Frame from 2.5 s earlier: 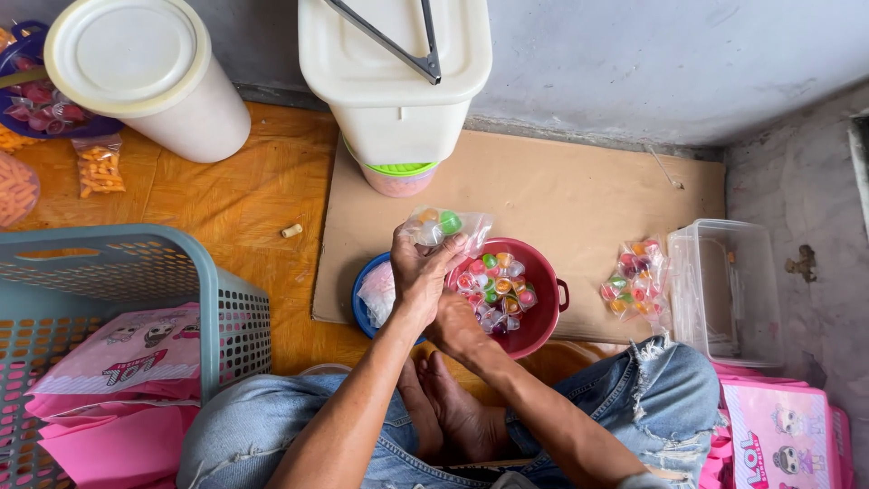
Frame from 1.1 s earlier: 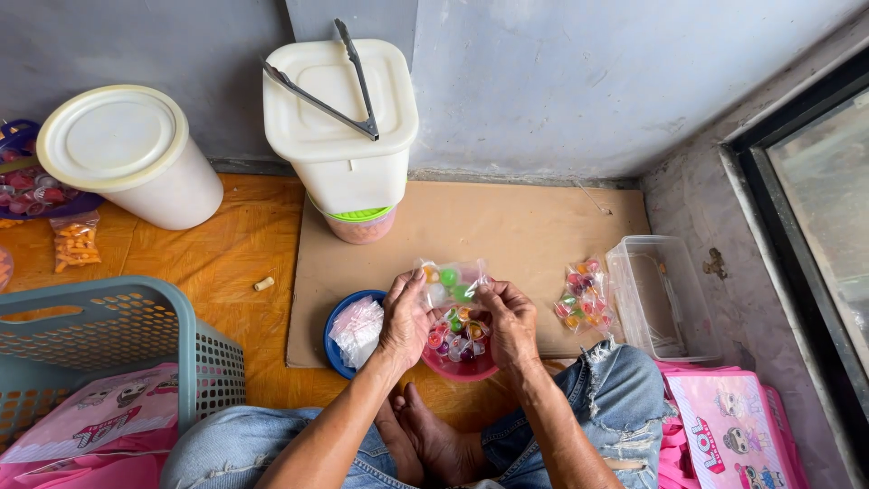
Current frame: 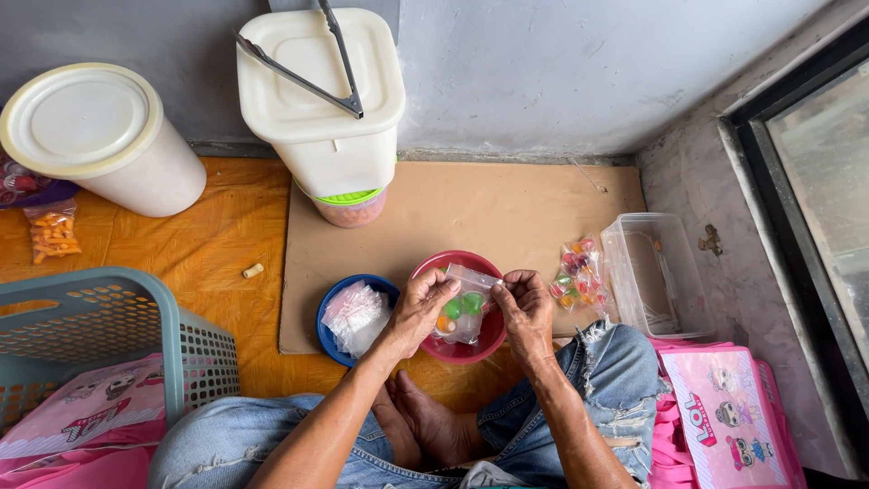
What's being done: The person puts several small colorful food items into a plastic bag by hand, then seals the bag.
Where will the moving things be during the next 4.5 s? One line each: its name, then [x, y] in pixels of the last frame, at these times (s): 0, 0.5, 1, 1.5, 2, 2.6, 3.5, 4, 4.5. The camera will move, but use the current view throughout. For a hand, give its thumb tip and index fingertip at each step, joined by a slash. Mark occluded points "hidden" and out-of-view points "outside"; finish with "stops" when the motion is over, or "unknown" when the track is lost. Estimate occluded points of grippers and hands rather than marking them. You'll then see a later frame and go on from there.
clear zip bag with green and orange jelly cups: [463, 304] [463, 309] [461, 312] [462, 320] [459, 325] [459, 334] [459, 325] [458, 306] [458, 306]
left hand: [456, 279]/[452, 289] [457, 282]/[455, 293] [460, 285]/[454, 297] [466, 297]/[459, 307] [465, 302]/[462, 307] [474, 311]/[469, 317] [470, 294]/[468, 307] [444, 274]/[443, 286] [448, 272]/[448, 282]
right hand: [495, 285]/[503, 279] [489, 289]/[500, 282] [474, 296]/[489, 282] [475, 298]/[487, 285] [471, 305]/[483, 292] [468, 303]/[479, 293] [468, 307]/[478, 296] [480, 304]/[490, 297] [485, 296]/[500, 281]

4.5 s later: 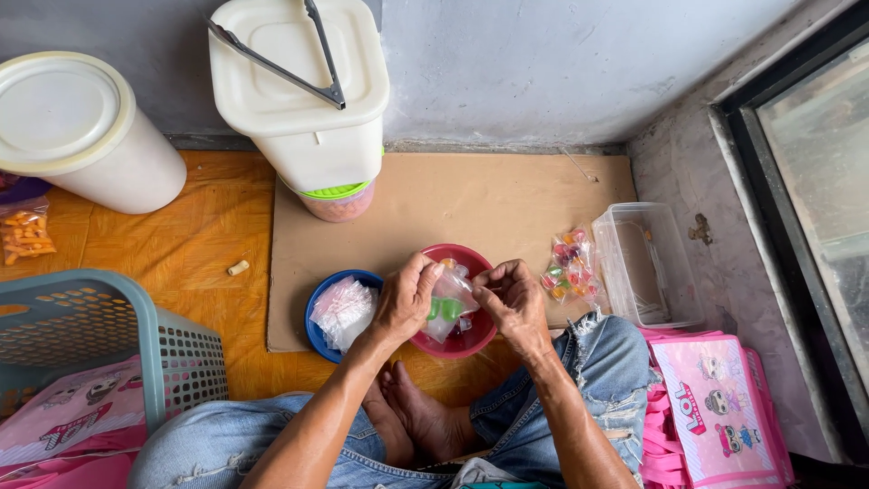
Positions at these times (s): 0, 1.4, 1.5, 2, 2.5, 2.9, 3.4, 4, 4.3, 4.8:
clear zip bag with green and orange jelly cups: [447, 302] [445, 321] [445, 318] [551, 280] [589, 273] stops
clear zip bag for pink and white jelly cups: hidden hidden hidden hidden hidden [368, 327] [383, 315] [405, 299] [419, 309] [429, 301]
left hand: [436, 267]/[436, 277] [431, 273]/[431, 284] [430, 273]/[432, 282] [446, 279]/[417, 261] [424, 253]/[398, 237] [380, 212]/[354, 194] [372, 206]/[349, 184] [410, 286]/[400, 252] [417, 296]/[420, 282] [420, 282]/[413, 266]
right hand: [474, 291]/[489, 276] [462, 304]/[460, 303] [440, 312]/[445, 306] [556, 269]/[547, 287] [509, 273]/[508, 277] [406, 315]/[408, 306] [362, 354]/[363, 349] [410, 288]/[413, 291] [433, 299]/[437, 305] [427, 300]/[437, 307]

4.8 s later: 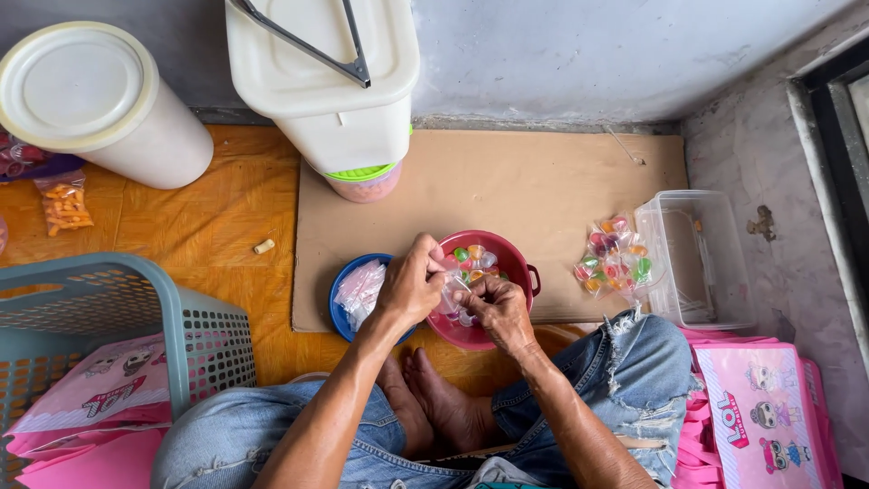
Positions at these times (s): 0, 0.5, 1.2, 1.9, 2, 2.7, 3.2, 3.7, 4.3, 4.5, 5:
clear zip bag for pink and white jelly cups: [455, 292] [443, 253] [404, 256] [407, 252] [408, 248] [407, 245] [415, 245] [425, 248] [431, 253] [410, 246] [419, 255]
pink jelly cup: hidden hidden hidden hidden hidden [444, 264] [426, 249] [417, 244] [401, 238] [378, 232] [388, 242]
pink jelly cup: hidden hidden hidden hidden hidden hidden hidden hidden hidden [433, 293] [442, 275]
left hand: [446, 275]/[440, 258] [460, 255]/[457, 270] [417, 243]/[413, 250] [433, 243]/[432, 255] [426, 248]/[423, 258] [423, 242]/[422, 241] [440, 256]/[432, 245] [436, 246]/[423, 233] [423, 246]/[408, 244] [409, 237]/[391, 235] [426, 245]/[398, 243]
right hand: [453, 295]/[463, 303] [448, 267]/[454, 255] [454, 291]/[457, 293] [447, 266]/[437, 262] [463, 252]/[458, 245] [458, 272]/[467, 254] [435, 267]/[448, 254] [442, 264]/[448, 255] [462, 281]/[449, 290] [464, 275]/[452, 273] [434, 302]/[449, 303]

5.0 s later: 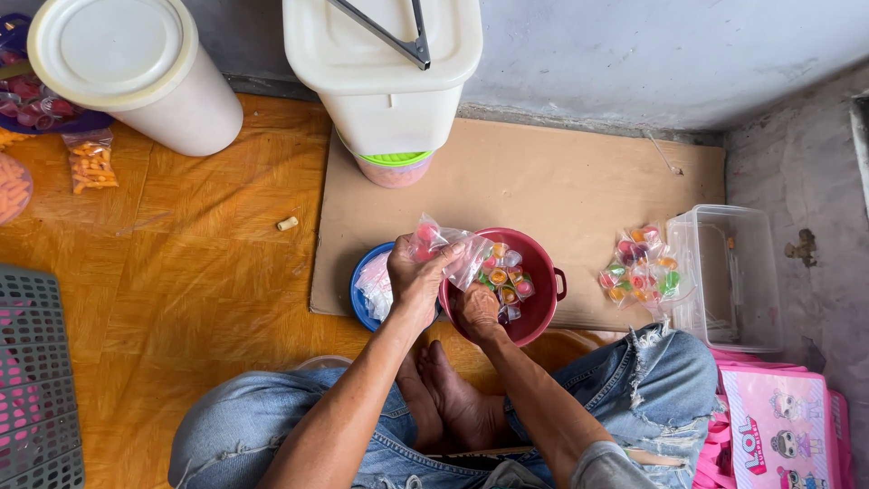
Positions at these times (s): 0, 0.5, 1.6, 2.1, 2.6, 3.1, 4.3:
pink jelly cup: [475, 272] [486, 255] hidden hidden hidden hidden hidden
white jelly cup: hidden hidden hidden [483, 290] [483, 257] [448, 240] [454, 234]
right hand: [455, 296]/[469, 299] [496, 264]/[496, 253] [462, 309]/[462, 286] [488, 293]/[488, 278] [479, 268]/[490, 257] [487, 237]/[483, 232] [526, 253]/[523, 256]

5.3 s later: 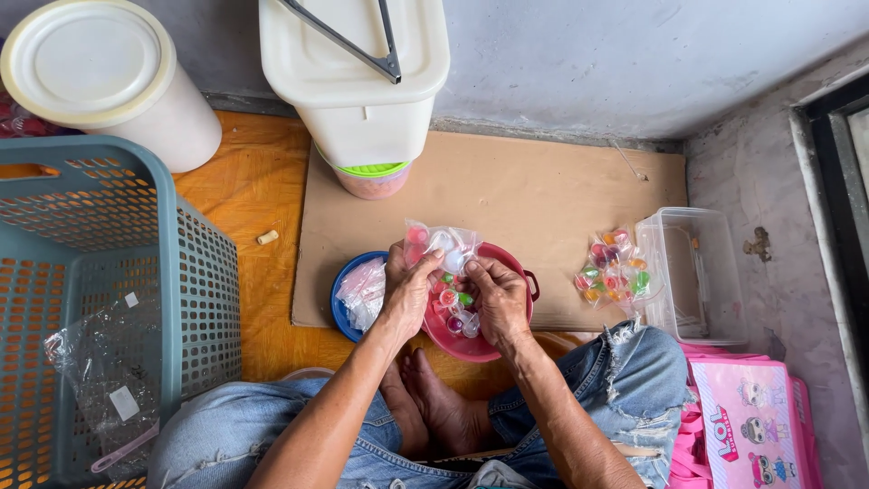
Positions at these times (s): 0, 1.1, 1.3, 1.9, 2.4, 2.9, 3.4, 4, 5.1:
clear zip bag for pink and white jelly cups: [441, 249] [480, 305] [481, 300] [481, 308] [478, 311] [476, 312] [478, 311] [480, 306] [485, 298]
left hand: [446, 250]/[422, 242] [491, 295]/[483, 280] [491, 285]/[489, 280] [490, 292]/[492, 285] [492, 294]/[493, 285] [490, 296]/[493, 287] [490, 301]/[492, 294] [475, 292]/[478, 287] [476, 287]/[473, 281]
right hand: [469, 263]/[466, 262] [500, 283]/[502, 285] [515, 283]/[521, 274] [515, 291]/[527, 284] [511, 293]/[522, 286] [502, 295]/[512, 286] [497, 299]/[509, 289] [500, 298]/[516, 293] [514, 293]/[540, 294]

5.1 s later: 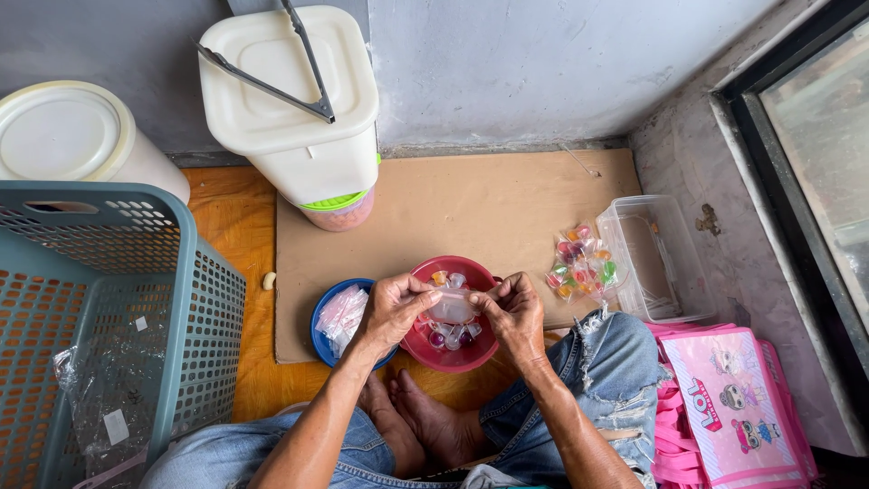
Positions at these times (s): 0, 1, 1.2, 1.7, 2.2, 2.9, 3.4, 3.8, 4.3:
clear zip bag for pink and white jelly cups: [452, 306] [454, 315] [507, 295] [546, 301] stops
empty clear zip bag: hidden hidden [376, 339] [376, 339] [376, 338] [446, 297] [431, 309] [425, 318] [438, 277]
left hand: [437, 295]/[435, 290] [429, 278]/[440, 286] [379, 246]/[389, 250] [358, 227]/[358, 222] [347, 227]/[348, 220] [422, 307]/[420, 278] [437, 299]/[424, 290] [441, 298]/[426, 296] [438, 285]/[405, 290]
right hand: [474, 296]/[499, 294] [453, 309]/[462, 295] [502, 289]/[521, 280] [400, 345]/[396, 340] [385, 384]/[375, 359] [476, 287]/[477, 281] [426, 313]/[440, 294] [427, 309]/[423, 310] [451, 296]/[449, 289]

